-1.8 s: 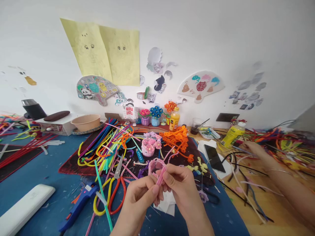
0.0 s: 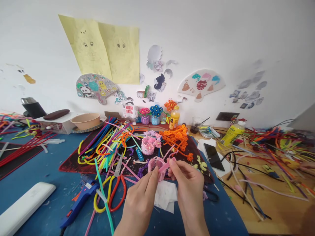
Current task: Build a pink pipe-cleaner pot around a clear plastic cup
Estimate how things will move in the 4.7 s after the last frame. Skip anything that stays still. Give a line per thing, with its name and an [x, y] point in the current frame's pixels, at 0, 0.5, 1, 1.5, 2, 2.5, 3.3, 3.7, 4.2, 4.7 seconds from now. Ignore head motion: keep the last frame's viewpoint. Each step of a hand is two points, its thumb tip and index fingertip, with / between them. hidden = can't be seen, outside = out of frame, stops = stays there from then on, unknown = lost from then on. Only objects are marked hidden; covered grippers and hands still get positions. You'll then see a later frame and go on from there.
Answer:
folded pink pipe-cleaner strip: [164, 167] [163, 168] [163, 169] [157, 167] [156, 171] [155, 168] [158, 173] [158, 173] [158, 174] [159, 179]
left hand: [153, 184]/[159, 171] [151, 179]/[157, 167] [148, 177]/[156, 168] [148, 169]/[154, 165] [152, 171]/[156, 172] [149, 171]/[154, 167] [160, 172]/[159, 179] [161, 172]/[160, 178] [160, 170]/[158, 176] [163, 178]/[161, 179]
right hand: [169, 160]/[168, 168] [169, 161]/[169, 164] [170, 166]/[170, 168] [161, 166]/[158, 175] [159, 171]/[157, 181] [159, 169]/[156, 179] [159, 173]/[158, 184] [161, 174]/[159, 184] [160, 173]/[158, 186] [160, 176]/[162, 190]

